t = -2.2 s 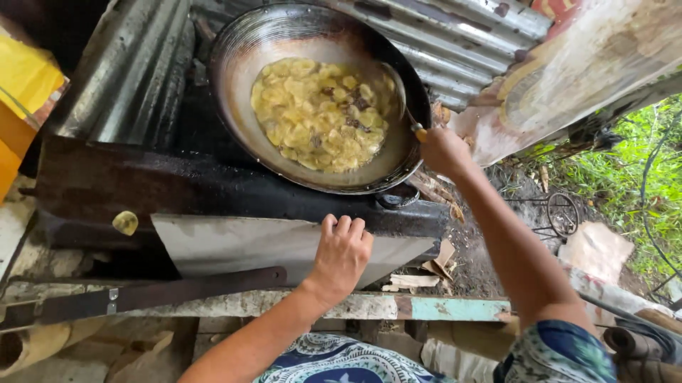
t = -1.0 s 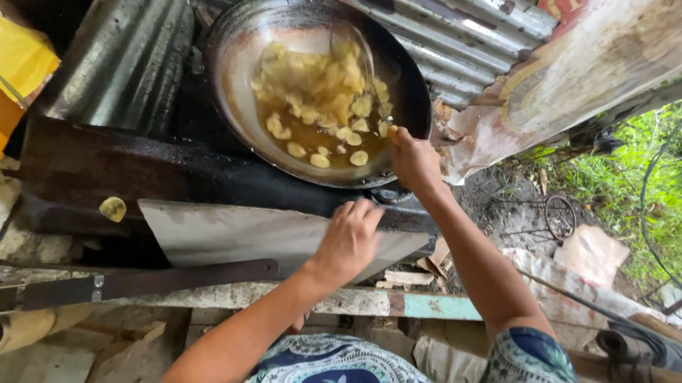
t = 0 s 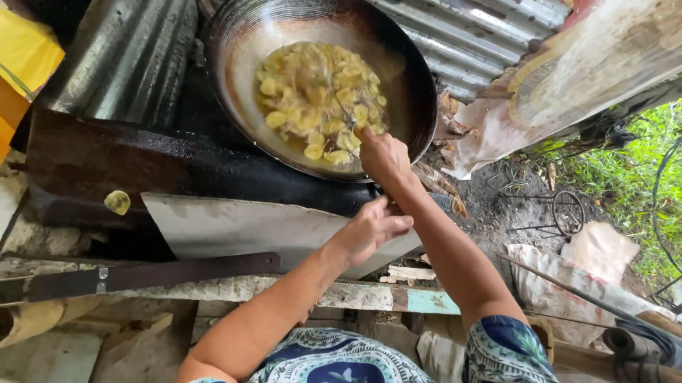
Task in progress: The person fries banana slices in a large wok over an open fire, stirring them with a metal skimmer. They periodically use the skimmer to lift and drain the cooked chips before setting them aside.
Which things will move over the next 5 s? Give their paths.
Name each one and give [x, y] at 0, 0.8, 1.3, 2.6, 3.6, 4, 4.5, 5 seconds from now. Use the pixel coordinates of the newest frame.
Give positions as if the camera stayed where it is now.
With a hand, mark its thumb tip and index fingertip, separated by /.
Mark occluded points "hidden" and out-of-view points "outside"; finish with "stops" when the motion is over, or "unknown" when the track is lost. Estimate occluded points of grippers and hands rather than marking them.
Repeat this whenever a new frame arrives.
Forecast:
metal wire skimmer with wooden handle: [346, 115] [371, 105] [368, 125] [376, 114] [374, 128] [383, 143] [355, 132] [350, 91]
left hand: [408, 222]/[413, 200] [416, 225]/[423, 202] [427, 244]/[434, 218] [419, 231]/[425, 205] [433, 269]/[449, 239] [443, 287]/[464, 257] [420, 264]/[435, 233] [401, 202]/[414, 183]
right hand: [369, 145]/[362, 134] [387, 137]/[384, 131] [391, 155]/[389, 149] [394, 140]/[390, 133] [405, 171]/[403, 165] [411, 184]/[410, 175] [381, 168]/[379, 162] [375, 126]/[367, 115]

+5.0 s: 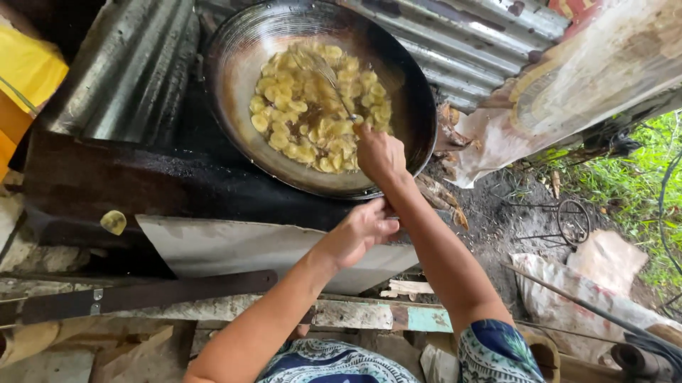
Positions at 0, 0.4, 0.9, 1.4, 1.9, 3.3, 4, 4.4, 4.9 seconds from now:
metal wire skimmer with wooden handle: [343, 102] [363, 85] [382, 138] [371, 160] [358, 151] [367, 145] [377, 144] [396, 130] [402, 127]
left hand: [393, 217]/[407, 196] [398, 197]/[405, 180] [439, 267]/[451, 241] [437, 314]/[464, 280] [418, 306]/[446, 267] [423, 280]/[437, 243] [420, 283]/[439, 255] [402, 211]/[424, 219] [389, 167]/[416, 184]
right hand: [369, 137]/[361, 126] [377, 120]/[374, 114] [416, 170]/[411, 163] [407, 209]/[409, 201] [388, 196]/[391, 189] [398, 172]/[391, 163] [402, 187]/[398, 175] [418, 182]/[420, 170] [417, 188]/[417, 173]

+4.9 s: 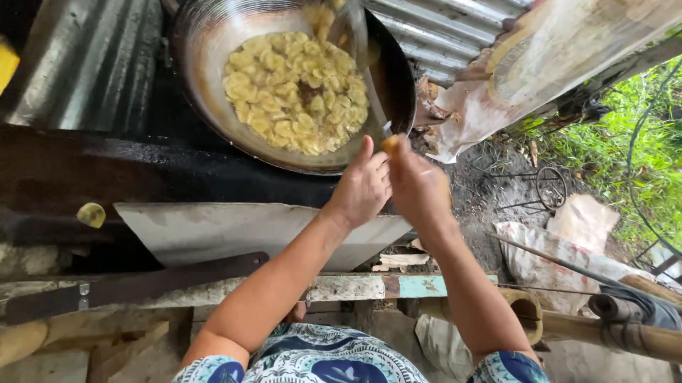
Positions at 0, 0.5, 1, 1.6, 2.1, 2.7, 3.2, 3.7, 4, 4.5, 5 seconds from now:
metal wire skimmer with wooden handle: [375, 102] [331, 116] [335, 129] [347, 110] [305, 109] [316, 99] [350, 128] [331, 146] [334, 106] [327, 82] [325, 141]
left hand: [365, 143]/[394, 158] [325, 229]/[324, 206] [307, 219]/[312, 212] [301, 220]/[306, 218] stops
right hand: [395, 161]/[393, 147] [365, 156]/[366, 148] [369, 168]/[369, 160] [376, 145]/[376, 139] [329, 138]/[329, 133] [355, 129]/[343, 119] [378, 158]/[376, 152] [365, 183]/[364, 176] [357, 139]/[352, 130] [345, 106]/[345, 103] [374, 156]/[364, 145]

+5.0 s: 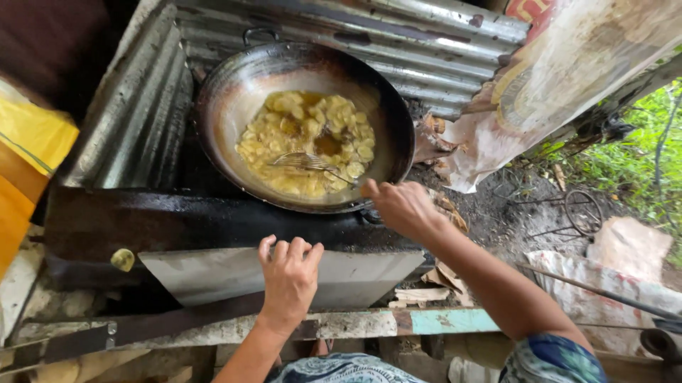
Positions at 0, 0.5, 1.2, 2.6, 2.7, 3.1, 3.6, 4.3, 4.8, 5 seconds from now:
metal wire skimmer with wooden handle: [337, 176] [359, 156] [345, 132] [350, 113] [350, 126] [359, 127] [336, 149] [327, 138] [336, 118] [326, 130]
left hand: [310, 253]/[319, 245] [310, 255]/[319, 243] [311, 255]/[319, 244] [311, 250]/[318, 242] [310, 250]/[317, 243] [309, 251]/[315, 243] [363, 266]/[366, 246] [381, 251]/[385, 222] [381, 217]/[377, 188] [395, 245]/[405, 217]
right hand: [383, 187]/[374, 177] [398, 172]/[389, 167] [376, 151]/[372, 144] [367, 148]/[364, 150] [372, 156]/[370, 157] [380, 167]/[381, 152] [368, 178]/[365, 171] [348, 171]/[341, 162] [355, 144]/[349, 139] [360, 160]/[349, 150]

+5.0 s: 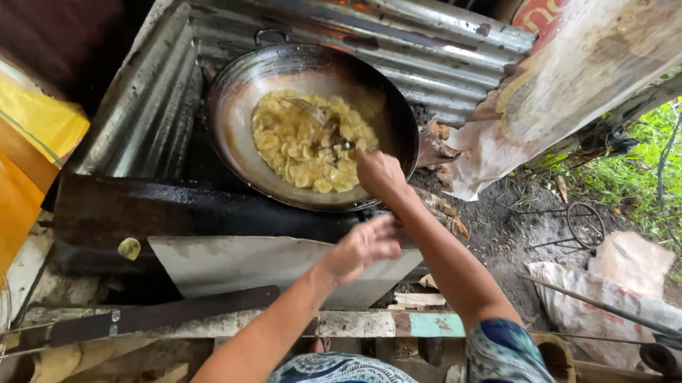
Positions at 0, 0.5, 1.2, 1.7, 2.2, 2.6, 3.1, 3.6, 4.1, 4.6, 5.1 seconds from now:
metal wire skimmer with wooden handle: [332, 134] [346, 166] [363, 154] [344, 127] [327, 128] [355, 125] [340, 155] [343, 142] [354, 144] [349, 170] [350, 152]
left hand: [397, 247]/[407, 221] [415, 284]/[429, 252] [419, 274]/[428, 236] [383, 239]/[392, 209] [375, 217]/[377, 189] [398, 238]/[399, 207] [353, 235]/[351, 196] [315, 260]/[321, 246] [318, 262]/[321, 246] [321, 264]/[324, 242] [318, 273]/[320, 246]
right hand: [365, 164]/[354, 155] [378, 196]/[374, 191] [391, 176]/[390, 172] [363, 155]/[361, 151] [348, 141]/[342, 139] [376, 150]/[371, 143] [373, 172]/[370, 171] [380, 161]/[363, 160] [379, 160]/[375, 153] [381, 198]/[383, 195] [391, 178]/[381, 165]

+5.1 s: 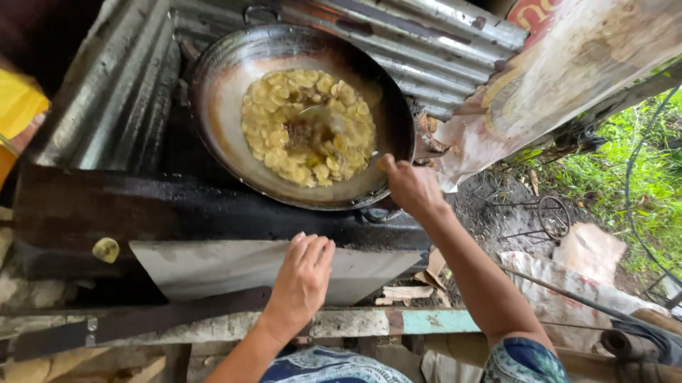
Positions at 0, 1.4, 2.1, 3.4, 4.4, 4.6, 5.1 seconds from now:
metal wire skimmer with wooden handle: [356, 143] [351, 137] [355, 151] [372, 178] [357, 127] [366, 125] [372, 131]
right hand: [399, 170]/[388, 157] [378, 160]/[377, 159] [384, 189]/[384, 183] [410, 175]/[420, 189] [372, 159]/[369, 168] [380, 167]/[372, 171] [387, 167]/[387, 160]

